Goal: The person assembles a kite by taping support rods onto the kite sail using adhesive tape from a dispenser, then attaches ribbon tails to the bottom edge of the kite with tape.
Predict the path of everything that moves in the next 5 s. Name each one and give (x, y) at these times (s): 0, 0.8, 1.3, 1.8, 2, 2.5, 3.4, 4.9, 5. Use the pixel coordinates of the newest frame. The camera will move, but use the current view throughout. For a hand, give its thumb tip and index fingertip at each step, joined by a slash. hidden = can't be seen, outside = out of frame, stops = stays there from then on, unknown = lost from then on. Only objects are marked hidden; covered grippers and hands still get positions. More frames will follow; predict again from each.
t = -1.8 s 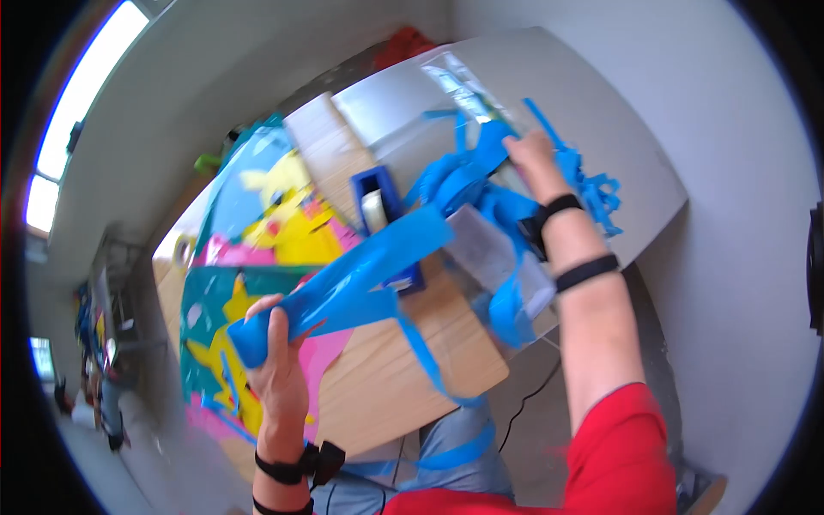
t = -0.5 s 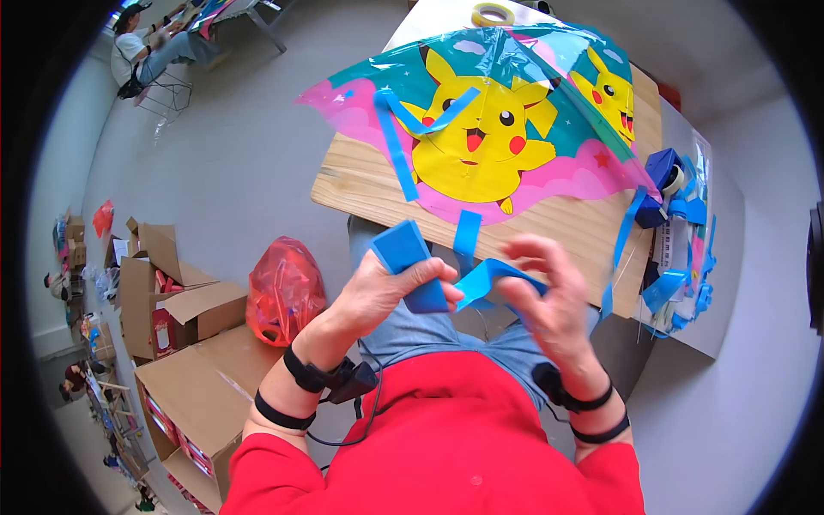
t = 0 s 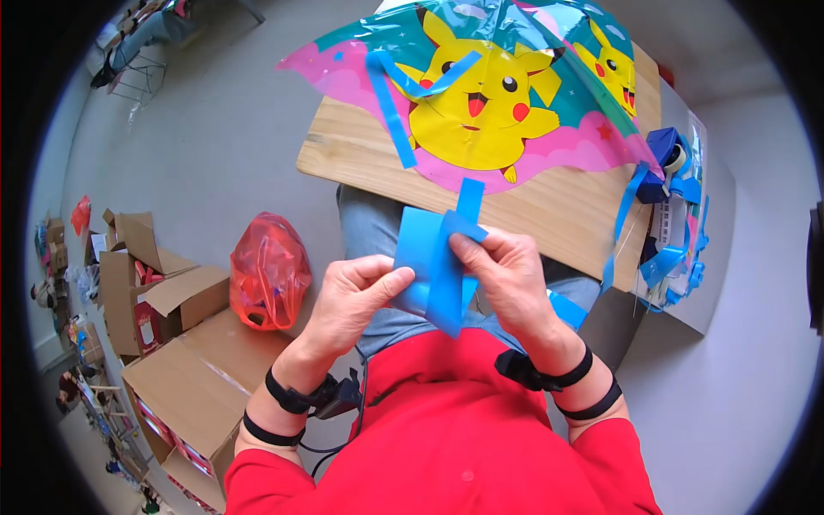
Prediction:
wide blue ribbon tail: (435, 268) (386, 240) (452, 277) (429, 228) (431, 223) (431, 213) (439, 202) (445, 199) (445, 198)
left hand: (404, 268)/(416, 275) (182, 292)/(183, 301) (442, 226)/(442, 206) (437, 180)/(436, 185) (437, 179)/(433, 173) (425, 201)/(442, 180) (426, 206)/(439, 180) (434, 204)/(446, 181) (435, 204)/(447, 181)
right hand: (455, 236)/(445, 245) (658, 344)/(658, 347) (453, 192)/(455, 199) (440, 200)/(454, 203) (443, 195)/(456, 199) (445, 190)/(457, 197) (457, 214)/(451, 188) (459, 212)/(454, 179) (459, 212)/(454, 179)

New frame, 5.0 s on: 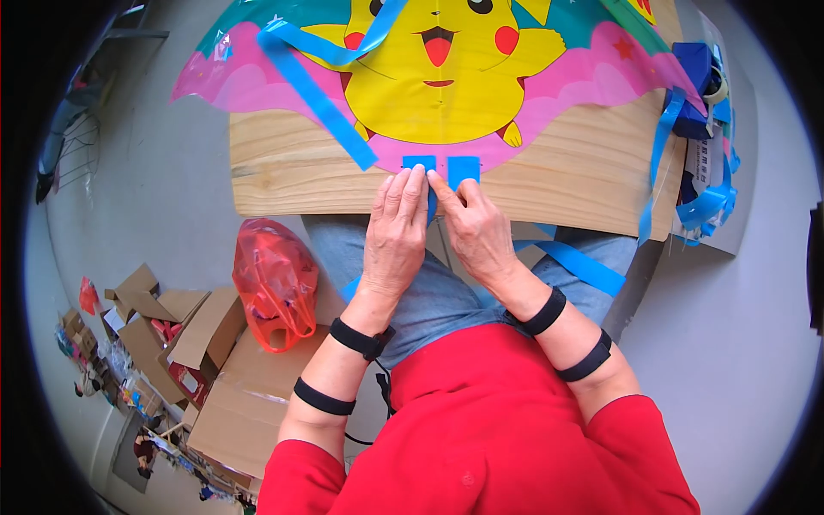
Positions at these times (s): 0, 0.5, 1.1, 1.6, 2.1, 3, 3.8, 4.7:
wide blue ribbon tail: (429, 200) (429, 201) (430, 202) (431, 201) (431, 202) (428, 187) (433, 199) (437, 223)
right hand: (452, 210)/(433, 172) (449, 209)/(434, 174) (451, 207)/(435, 172) (448, 209)/(437, 174) (448, 207)/(436, 174) (481, 235)/(474, 218) (598, 241)/(595, 232) (764, 150)/(758, 144)

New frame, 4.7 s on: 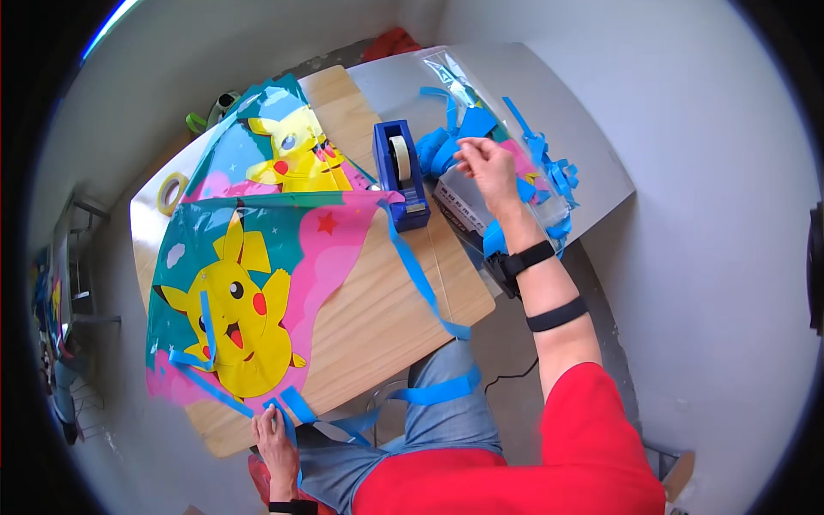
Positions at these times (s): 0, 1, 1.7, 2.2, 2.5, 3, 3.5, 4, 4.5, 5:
wide blue ribbon tail: (288, 431) (287, 422) (286, 420) (287, 422) (289, 425) (274, 415) (275, 477) stops
piece of clear tape: hidden hidden hidden (417, 225) (431, 228) (268, 403) stops
right hand: (467, 145)/(460, 148) (420, 198)/(417, 201) (412, 249)/(425, 236) (417, 225)/(418, 226) (424, 229)/(425, 233) (276, 408)/(278, 401) (263, 403)/(266, 397) (263, 394)/(265, 389) stops

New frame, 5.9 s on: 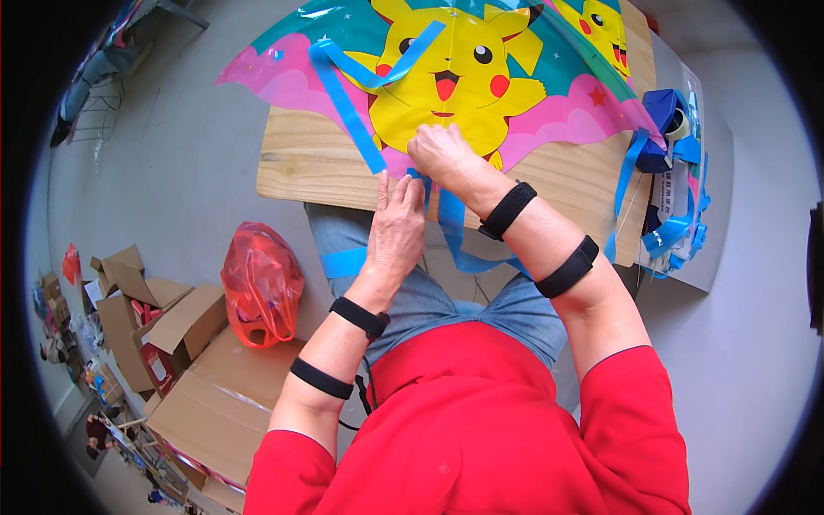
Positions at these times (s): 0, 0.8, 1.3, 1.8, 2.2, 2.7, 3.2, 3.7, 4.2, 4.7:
Pikachu kite sail: (445, 80) (445, 80) (445, 80) (445, 80) (445, 80) (445, 80) (443, 68) (479, 65) (534, 83) (526, 78)
wide blue ribbon tail: (344, 263) (349, 262) (353, 267) (357, 261) (359, 252) (358, 247) (508, 200) stops
narrow blue ribbon strip: (322, 51) (322, 51) (322, 51) (322, 51) (322, 51) (322, 51) (322, 51) (322, 51) (322, 51) (477, 96)
left hand: (412, 219)/(418, 185) (416, 218)/(420, 184) (412, 217)/(428, 192) (421, 210)/(432, 174) (441, 223)/(434, 173) (434, 232)/(429, 179) (375, 204)/(366, 165) (338, 143)/(331, 102) (452, 176)/(458, 137) (456, 177)/(462, 141)
right hand: (422, 155)/(423, 151) (425, 184)/(415, 167) (430, 173)/(426, 134) (497, 194)/(496, 164) (449, 223)/(457, 186) (434, 221)/(443, 176) (471, 209)/(481, 169) (561, 156)/(566, 139) (595, 153)/(605, 132) (548, 83)/(554, 91)

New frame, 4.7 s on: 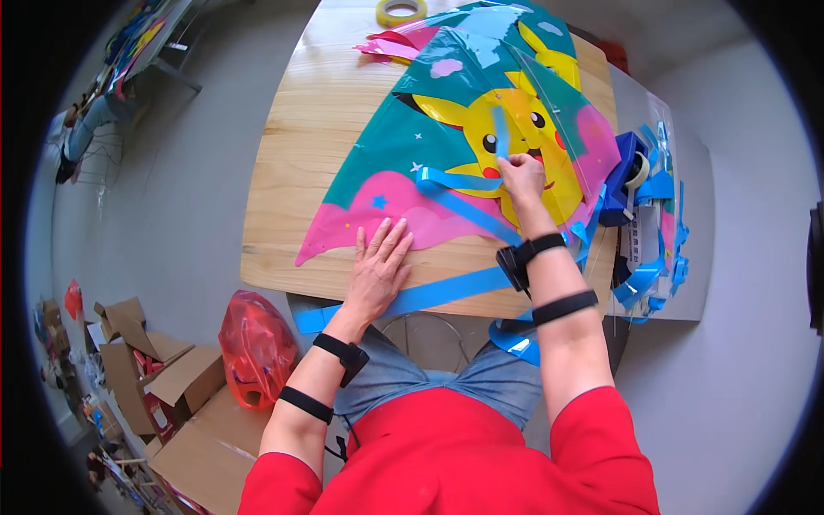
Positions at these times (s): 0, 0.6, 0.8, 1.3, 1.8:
narrow blue ribbon strip: (430, 180) (407, 323) (403, 369) (361, 317) (343, 290)
left hand: (407, 269)/(409, 235) (353, 301)/(376, 280) (297, 298)/(315, 287) (272, 306)/(269, 289) (329, 320)/(300, 279)
right hand: (495, 159)/(504, 165) (385, 330)/(388, 326) (372, 402)/(371, 382) (357, 352)/(362, 334) (323, 299)/(325, 301)

